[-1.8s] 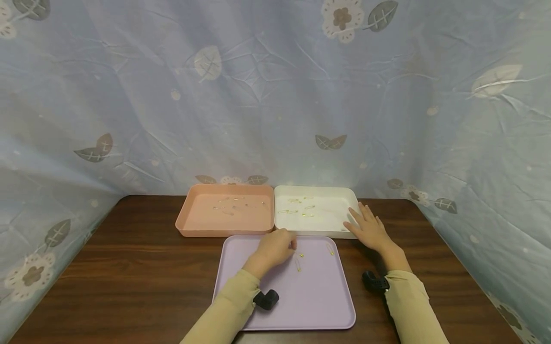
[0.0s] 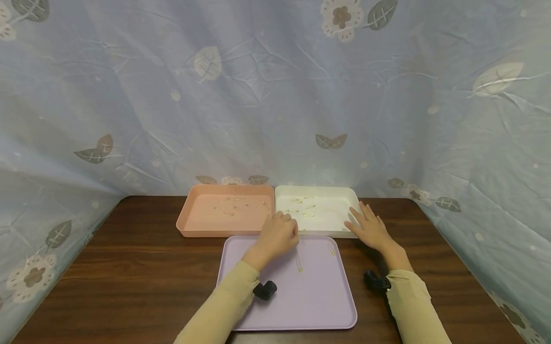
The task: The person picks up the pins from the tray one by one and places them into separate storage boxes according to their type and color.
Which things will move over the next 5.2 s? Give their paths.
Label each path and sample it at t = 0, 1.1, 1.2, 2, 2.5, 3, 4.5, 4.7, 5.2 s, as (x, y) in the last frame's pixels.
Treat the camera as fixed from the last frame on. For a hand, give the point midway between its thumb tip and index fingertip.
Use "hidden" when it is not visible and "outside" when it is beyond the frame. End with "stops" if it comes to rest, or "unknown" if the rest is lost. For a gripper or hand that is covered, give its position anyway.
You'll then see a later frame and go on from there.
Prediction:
gold safety pin: (301, 232) (317, 199) (319, 197) hidden hidden hidden (320, 198) stops
left hand: (293, 234) (310, 202) (311, 200) (318, 189) (325, 186) (323, 187) (309, 223) (307, 229) (301, 244)

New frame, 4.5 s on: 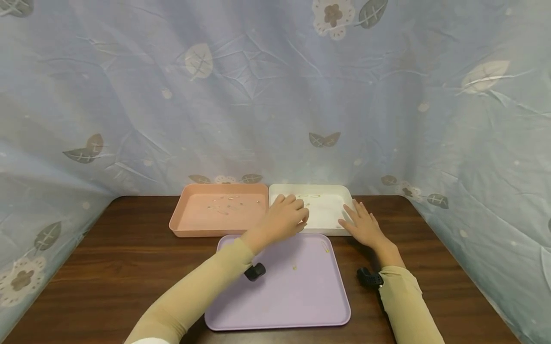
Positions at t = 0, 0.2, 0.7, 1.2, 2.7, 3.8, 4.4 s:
gold safety pin: (294, 264) (294, 264) (294, 264) (294, 264) (294, 262) (294, 234) (302, 214)
left hand: (303, 221) (301, 227) (295, 242) (291, 255) (287, 261) (287, 234) (296, 217)

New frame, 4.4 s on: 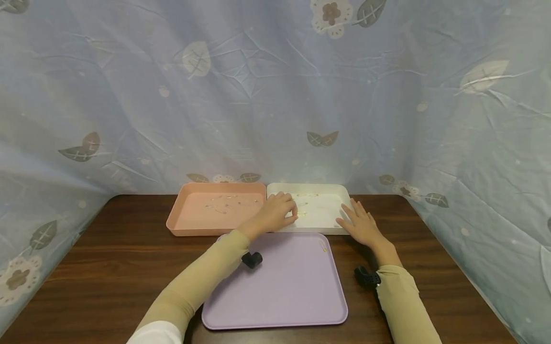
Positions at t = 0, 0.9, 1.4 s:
gold safety pin: (300, 213) (311, 193) hidden
left hand: (294, 216) (307, 192) unknown

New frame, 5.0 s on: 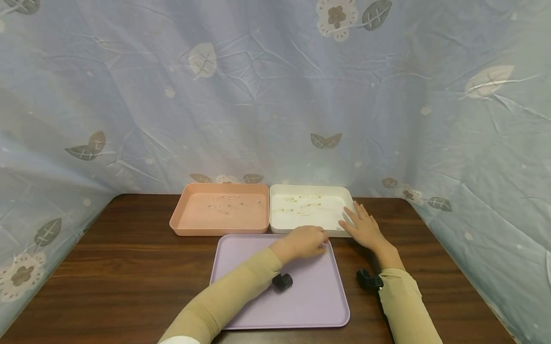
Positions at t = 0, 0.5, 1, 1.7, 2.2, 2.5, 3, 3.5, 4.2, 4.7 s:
gold safety pin: (326, 249) (326, 249) (326, 251) (327, 251) (326, 249) (325, 251) (325, 253) (323, 249) (323, 222) (325, 204)
left hand: (324, 245) (320, 245) (321, 243) (320, 242) (319, 244) (317, 245) (315, 246) (314, 246) (313, 224) (316, 211)

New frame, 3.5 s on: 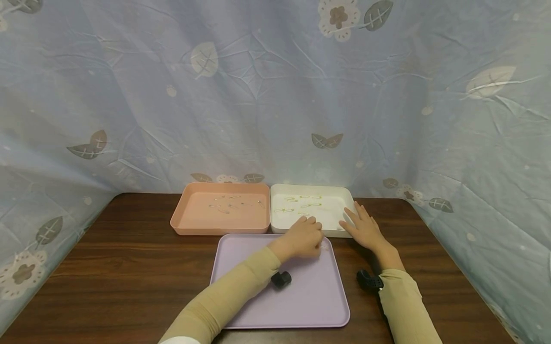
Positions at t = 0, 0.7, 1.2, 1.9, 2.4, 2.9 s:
gold safety pin: (324, 248) (323, 221) (326, 204) (329, 199) (329, 209) (329, 209)
left hand: (315, 246) (313, 223) (316, 211) (321, 204) (323, 204) (318, 204)

